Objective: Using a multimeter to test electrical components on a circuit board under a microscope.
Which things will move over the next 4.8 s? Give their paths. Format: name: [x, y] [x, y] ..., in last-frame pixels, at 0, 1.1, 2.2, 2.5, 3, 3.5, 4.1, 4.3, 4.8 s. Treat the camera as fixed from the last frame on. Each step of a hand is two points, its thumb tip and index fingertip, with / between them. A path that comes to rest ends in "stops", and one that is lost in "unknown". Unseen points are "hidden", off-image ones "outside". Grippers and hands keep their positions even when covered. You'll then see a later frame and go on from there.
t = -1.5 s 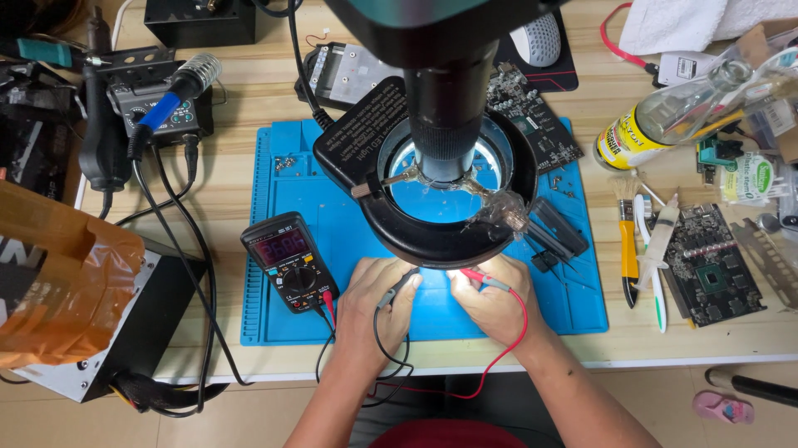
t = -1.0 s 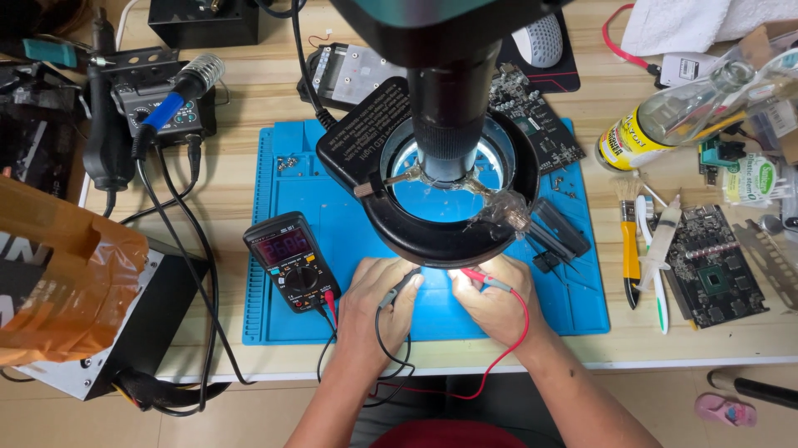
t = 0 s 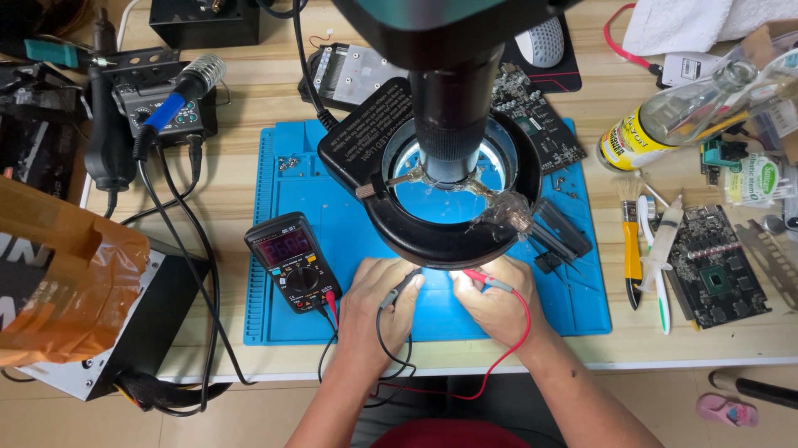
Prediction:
red multimeter probe: [480, 276] [480, 278] [479, 277] [479, 277] [478, 276] [475, 273] [474, 275] [468, 286] [440, 314]
black multimeter probe: [400, 286] [399, 287] [399, 288] [399, 287] [399, 288] [395, 293] [397, 297] [400, 299] [394, 311]
left hand: [415, 280]/[419, 270] [415, 281]/[418, 272] [414, 281]/[418, 270] [414, 281]/[418, 271] [413, 282]/[418, 269] [411, 287]/[418, 267] [416, 293]/[423, 275] [419, 293]/[423, 263] [412, 302]/[423, 278]
right hand: [466, 271]/[483, 290] [465, 269]/[482, 293] [465, 270]/[484, 292] [464, 270]/[480, 290] [458, 271]/[462, 268] [459, 273]/[457, 265] [466, 280]/[453, 264] [455, 285]/[450, 275] [461, 281]/[445, 278]

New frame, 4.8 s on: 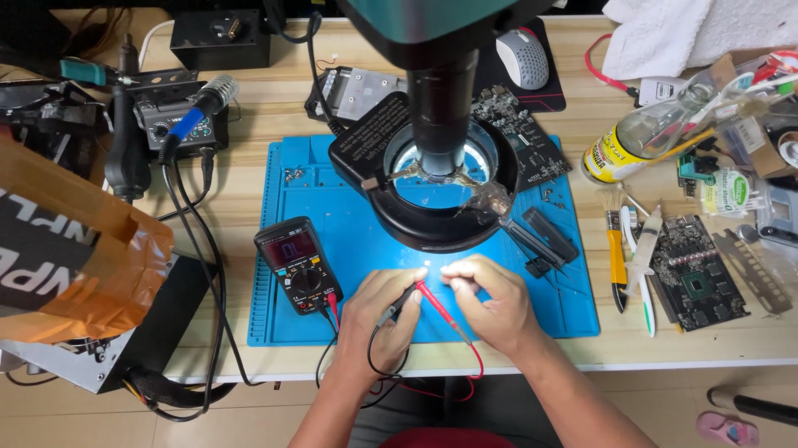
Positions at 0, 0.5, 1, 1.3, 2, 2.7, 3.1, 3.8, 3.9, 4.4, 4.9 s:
red multimeter probe: [439, 307] [421, 300] [421, 298] [418, 299] [422, 300] [419, 300] [435, 298] [472, 279] stops
black multimeter probe: [397, 305] [380, 305] [383, 300] [382, 300] [384, 300] [375, 301] [394, 298] [390, 284] stops
left hand: [413, 296]/[423, 275] [399, 293]/[409, 271] [395, 290]/[407, 270] [394, 292]/[407, 272] [397, 292]/[409, 273] [394, 289]/[404, 267] [408, 288]/[417, 271] [403, 279]/[405, 265] [403, 279]/[406, 262] [407, 283]/[410, 275] [407, 280]/[410, 274]
right hand: [458, 279]/[443, 276] [426, 258]/[425, 262] [424, 218]/[425, 217] [412, 199]/[410, 199] [386, 200]/[386, 202] [428, 249]/[419, 242] [427, 319]/[427, 267] [458, 271]/[458, 274] [460, 273]/[457, 272] [461, 274]/[466, 284] [456, 272]/[463, 283]

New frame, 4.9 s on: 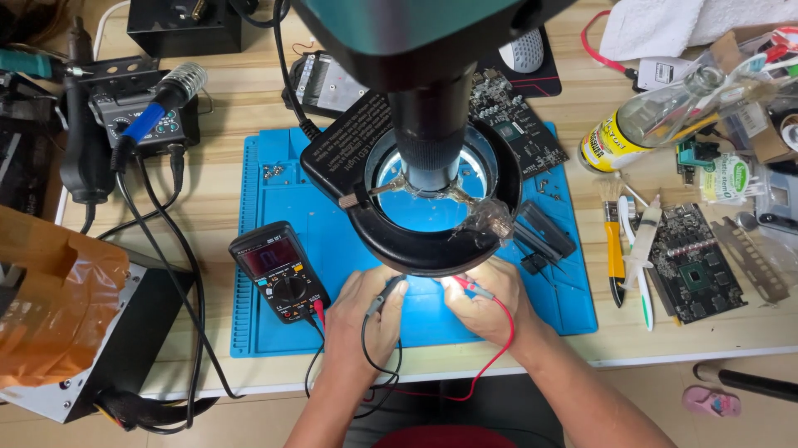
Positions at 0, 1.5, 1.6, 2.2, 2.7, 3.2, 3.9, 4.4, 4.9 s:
right hand: [450, 275]/[458, 286] [458, 279]/[446, 276] stops

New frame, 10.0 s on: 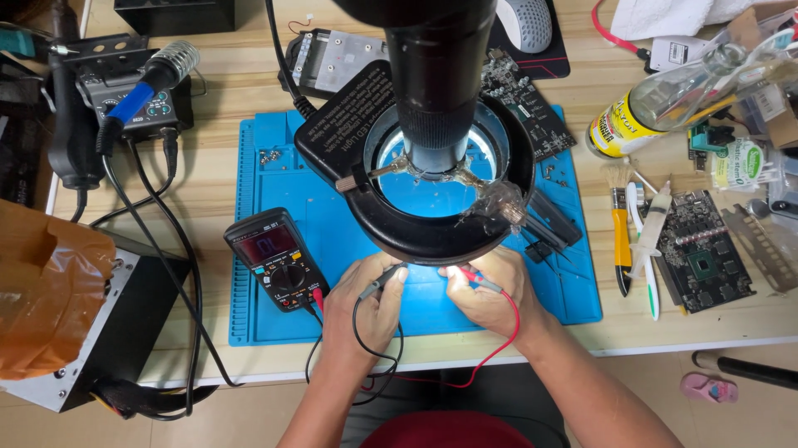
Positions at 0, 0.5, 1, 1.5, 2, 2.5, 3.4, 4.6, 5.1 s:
red multimeter probe: [471, 277] [472, 277] [472, 277] [471, 275] [472, 275] [470, 277] [453, 287] [387, 296] [391, 281]
black multimeter probe: [380, 281] [381, 281] [381, 279] [383, 283] [381, 283] [381, 278] [413, 304] [491, 276] [484, 281]
left hand: [397, 274]/[401, 272] [398, 275]/[401, 270] [397, 274]/[403, 264] [401, 277]/[405, 267] [399, 275]/[401, 268] [394, 273]/[400, 265] [431, 299]/[430, 287] [411, 288]/[414, 275] [404, 277]/[408, 275]
right hand: [458, 267]/[445, 268] [460, 267]/[444, 267] [458, 267]/[443, 267] [455, 263]/[455, 273] [457, 265]/[446, 263] [462, 271]/[443, 264] [438, 288]/[436, 276] [503, 261]/[469, 264] [494, 268]/[449, 266]

